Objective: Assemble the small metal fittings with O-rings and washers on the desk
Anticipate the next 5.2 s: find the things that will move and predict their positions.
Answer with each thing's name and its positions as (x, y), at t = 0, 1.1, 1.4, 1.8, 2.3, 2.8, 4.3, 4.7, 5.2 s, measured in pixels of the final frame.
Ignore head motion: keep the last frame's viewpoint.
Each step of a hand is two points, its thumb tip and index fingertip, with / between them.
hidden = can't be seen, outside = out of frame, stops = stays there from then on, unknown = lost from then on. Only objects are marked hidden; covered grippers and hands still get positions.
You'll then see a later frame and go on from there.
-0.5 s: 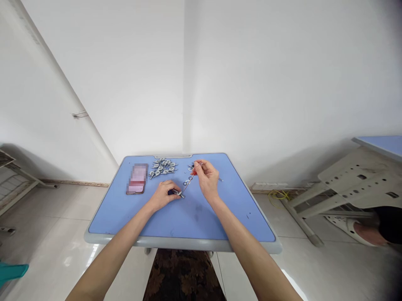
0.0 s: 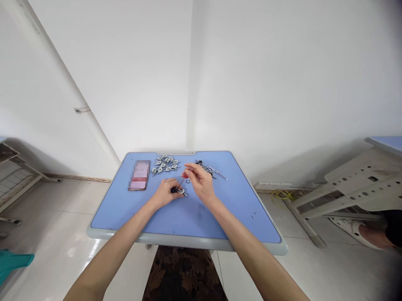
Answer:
right hand: (187, 171)/(184, 166) (183, 176)/(175, 169) (183, 173)/(176, 166) (183, 173)/(175, 164) (187, 172)/(182, 159) (189, 170)/(184, 162) (186, 171)/(182, 163) stops

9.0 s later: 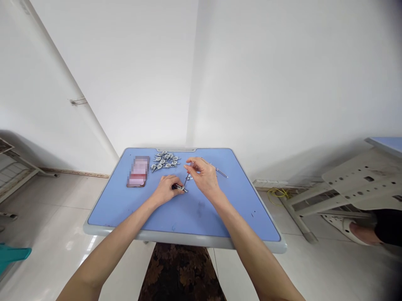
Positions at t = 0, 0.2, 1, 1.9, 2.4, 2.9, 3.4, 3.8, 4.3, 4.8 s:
right hand: (186, 166)/(185, 163) (187, 166)/(184, 161) (183, 170)/(179, 163) (180, 171)/(174, 161) (181, 169)/(176, 164) (184, 169)/(176, 161) (193, 164)/(188, 158) (190, 165)/(185, 160) (186, 167)/(182, 163) (189, 168)/(180, 162)

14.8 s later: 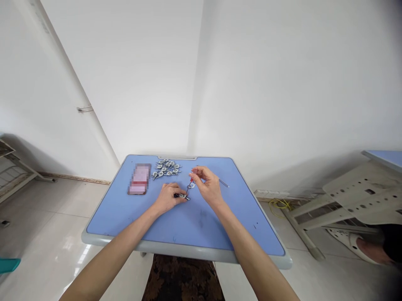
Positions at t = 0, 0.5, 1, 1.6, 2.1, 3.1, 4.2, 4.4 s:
right hand: (191, 173)/(192, 172) (193, 174)/(188, 171) (194, 175)/(189, 166) (193, 176)/(188, 168) (189, 179)/(184, 171) stops

